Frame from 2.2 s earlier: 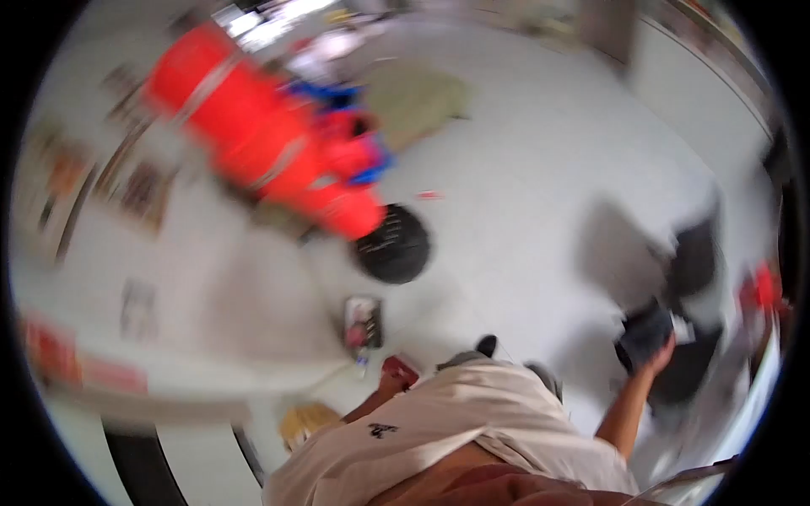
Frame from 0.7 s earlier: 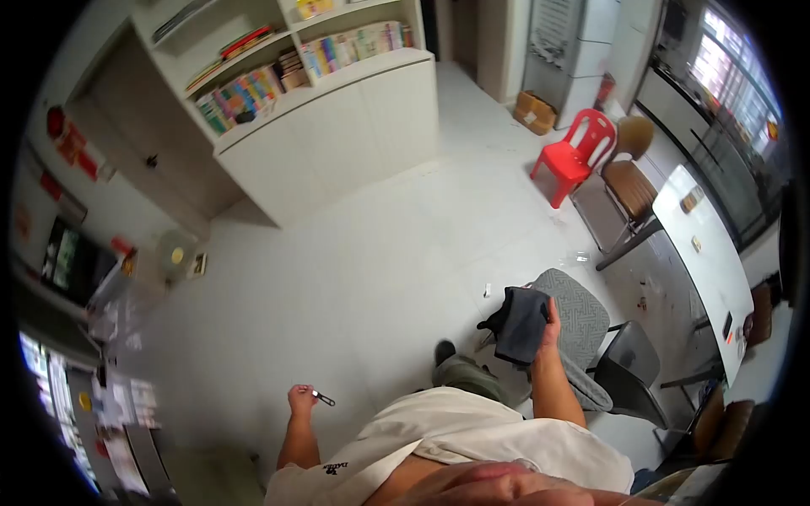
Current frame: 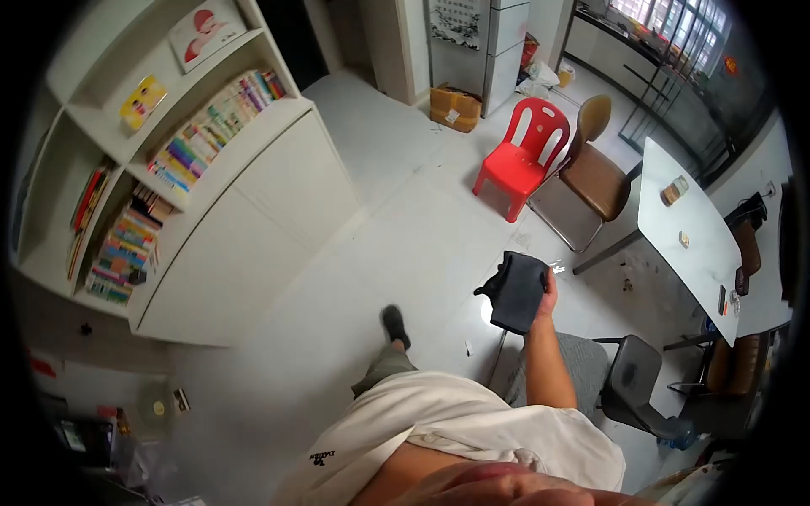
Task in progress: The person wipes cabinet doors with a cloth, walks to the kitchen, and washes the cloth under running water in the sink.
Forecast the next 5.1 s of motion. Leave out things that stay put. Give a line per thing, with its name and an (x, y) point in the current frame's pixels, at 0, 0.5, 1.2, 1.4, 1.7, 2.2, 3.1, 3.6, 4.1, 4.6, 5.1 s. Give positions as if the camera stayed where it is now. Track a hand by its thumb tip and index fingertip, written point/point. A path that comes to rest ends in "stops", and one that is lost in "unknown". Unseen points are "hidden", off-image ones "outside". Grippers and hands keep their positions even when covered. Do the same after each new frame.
dark gray and purple cloth: (515, 292) (531, 183) (532, 71) (537, 70) (549, 60) (581, 58) (621, 51) (636, 44) (639, 45) (644, 42) (632, 26)
small metal utensil: (350, 360) (345, 197) (432, 95) (449, 78) (470, 57) (538, 47) (587, 42) (594, 36) (614, 33) (631, 40) (609, 21)
left hand: (334, 430)/(333, 432) (341, 190)/(338, 192) (370, 148)/(366, 148) (404, 96)/(400, 97) (472, 55)/(469, 56) (539, 44)/(537, 44) (585, 39)/(583, 39) (591, 34)/(590, 34) (612, 31)/(610, 31) (629, 39)/(628, 40) (608, 19)/(607, 19)
right hand: (550, 266)/(521, 255) (564, 175)/(547, 161) (552, 66)/(541, 63) (555, 67)/(547, 65) (566, 60)/(561, 58) (595, 59)/(591, 59) (631, 52)/(627, 52) (644, 45)/(640, 44) (647, 45)/(644, 46) (650, 42)/(647, 43) (638, 25)/(635, 26)

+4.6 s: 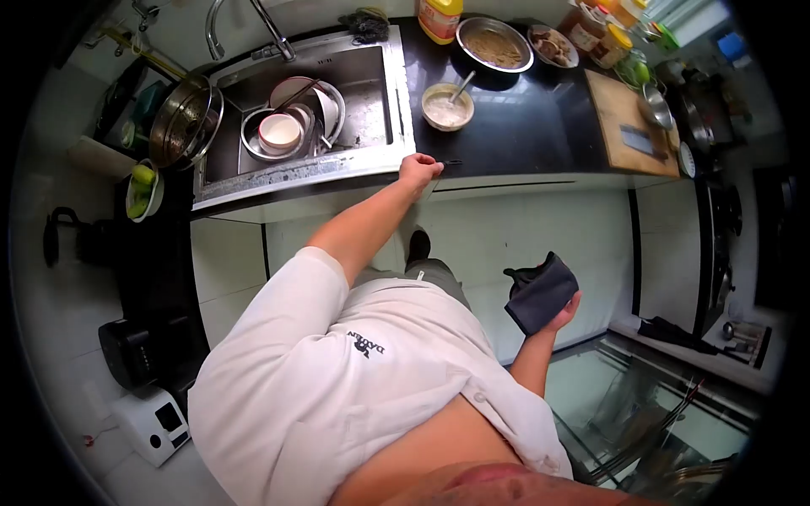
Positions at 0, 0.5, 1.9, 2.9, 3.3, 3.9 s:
dark gray and purple cloth: (542, 293) (451, 160) (258, 90) (257, 81) (252, 91) (253, 92)
small metal utensil: (449, 162) (308, 126) hidden hidden hidden hidden
left hand: (442, 169)/(434, 165) (296, 122)/(297, 118) (238, 74)/(243, 75) (253, 88)/(251, 69) (249, 80)/(248, 88) (239, 83)/(248, 83)
right hand: (580, 291)/(560, 263) (498, 140)/(466, 115) (263, 75)/(282, 76) (262, 67)/(248, 75) (253, 94)/(259, 98) (250, 94)/(264, 84)

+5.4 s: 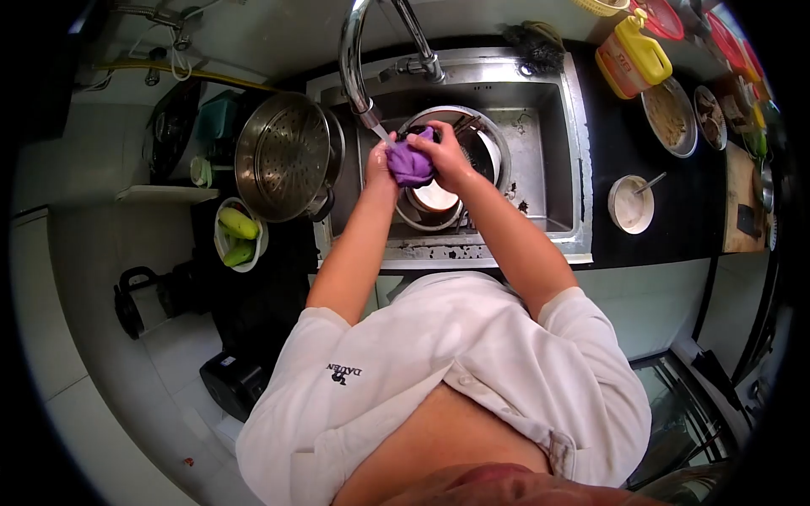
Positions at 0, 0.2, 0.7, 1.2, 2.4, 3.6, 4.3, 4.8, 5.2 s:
dark gray and purple cloth: (410, 159) (410, 153) (402, 148) (411, 148) (393, 148) (393, 155) (407, 155) stops
left hand: (389, 129)/(401, 132) (391, 137)/(386, 134) (410, 134)/(407, 136) (396, 131)/(406, 134) (370, 125)/(397, 122) (394, 129)/(399, 130) (401, 151)/(384, 139) (375, 133)/(389, 124) (381, 133)/(385, 128)
right hand: (413, 137)/(421, 128) (428, 135)/(413, 142) (420, 132)/(411, 142) (425, 129)/(424, 133) (399, 115)/(397, 118) (400, 149)/(403, 147) (418, 146)/(424, 132) (420, 138)/(413, 137) (409, 124)/(402, 133)

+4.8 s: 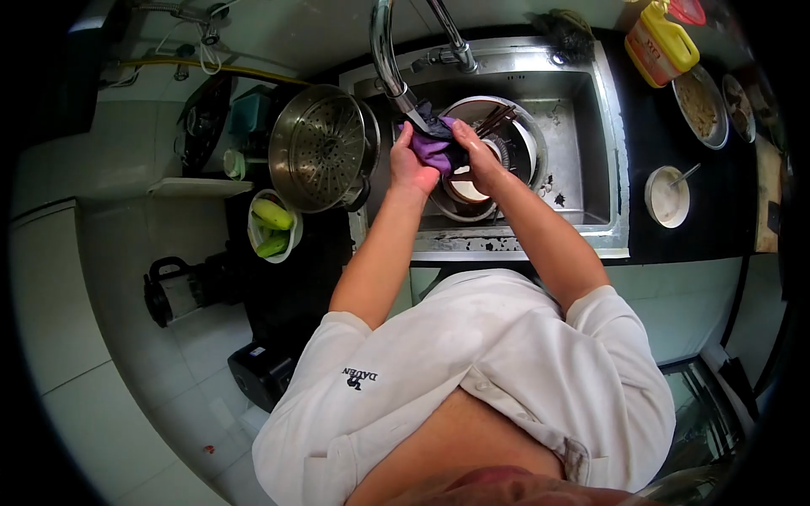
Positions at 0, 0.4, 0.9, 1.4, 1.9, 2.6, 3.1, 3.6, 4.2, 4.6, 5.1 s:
dark gray and purple cloth: (437, 145) (439, 145) (448, 145) (423, 133) (446, 138) (423, 130) (430, 128) (434, 139) (428, 139) (435, 146) (440, 140)
left hand: (410, 122)/(423, 112) (416, 121)/(419, 117) (447, 144)/(441, 120) (426, 121)/(428, 123) (423, 121)/(429, 123) (392, 107)/(412, 100) (386, 119)/(416, 118) (435, 134)/(425, 116) (416, 118)/(421, 118) (420, 123)/(429, 122) (418, 121)/(417, 114)
right hand: (455, 126)/(448, 126) (443, 113)/(437, 122) (464, 111)/(425, 123) (440, 118)/(434, 134) (438, 150)/(451, 119) (446, 127)/(431, 129) (428, 108)/(428, 101) (456, 115)/(431, 127) (436, 127)/(434, 133) (438, 134)/(445, 122) (453, 126)/(456, 119)

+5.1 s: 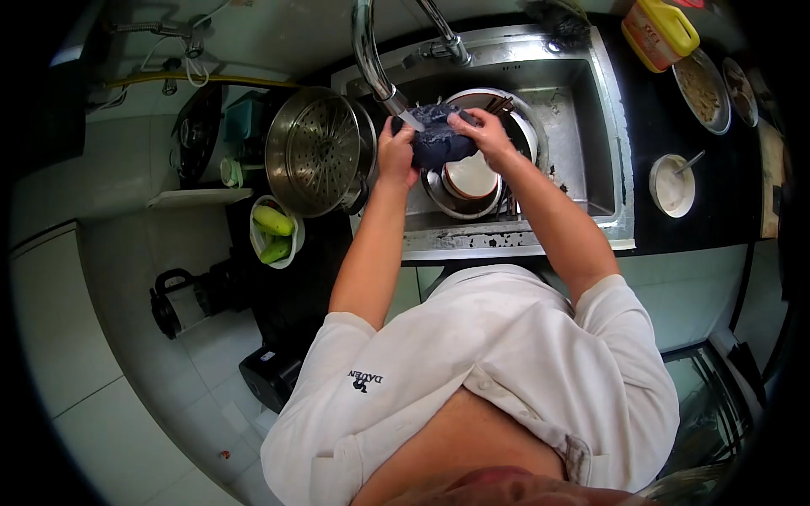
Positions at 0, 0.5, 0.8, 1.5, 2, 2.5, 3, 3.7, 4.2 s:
dark gray and purple cloth: (437, 137) (427, 133) (419, 141) (424, 137) (424, 145) (444, 139) (434, 139) (422, 148) (411, 165)
left hand: (413, 119)/(411, 112) (397, 119)/(410, 124) (383, 116)/(406, 113) (439, 124)/(430, 113) (413, 109)/(432, 116) (467, 156)/(434, 103) (462, 155)/(435, 113) (402, 120)/(407, 119) (382, 141)/(397, 146)
right hand: (450, 122)/(452, 114) (415, 144)/(423, 109) (439, 119)/(442, 111) (429, 111)/(415, 118) (426, 137)/(428, 131) (450, 109)/(427, 118) (437, 112)/(424, 122) (418, 120)/(427, 128) (413, 84)/(396, 67)

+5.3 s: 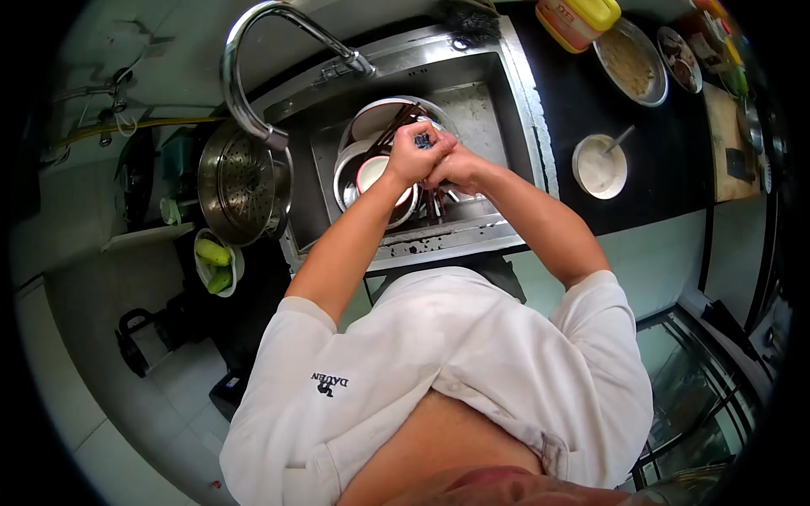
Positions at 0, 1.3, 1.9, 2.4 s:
dark gray and purple cloth: (425, 143) (444, 186) (439, 163) (435, 166)
left hand: (451, 140)/(434, 148) (441, 186)/(460, 160) (434, 185)/(427, 172) (427, 187)/(423, 136)
right hand: (427, 184)/(417, 150) (442, 209)/(444, 200) (447, 167)/(446, 155) (439, 193)/(459, 143)

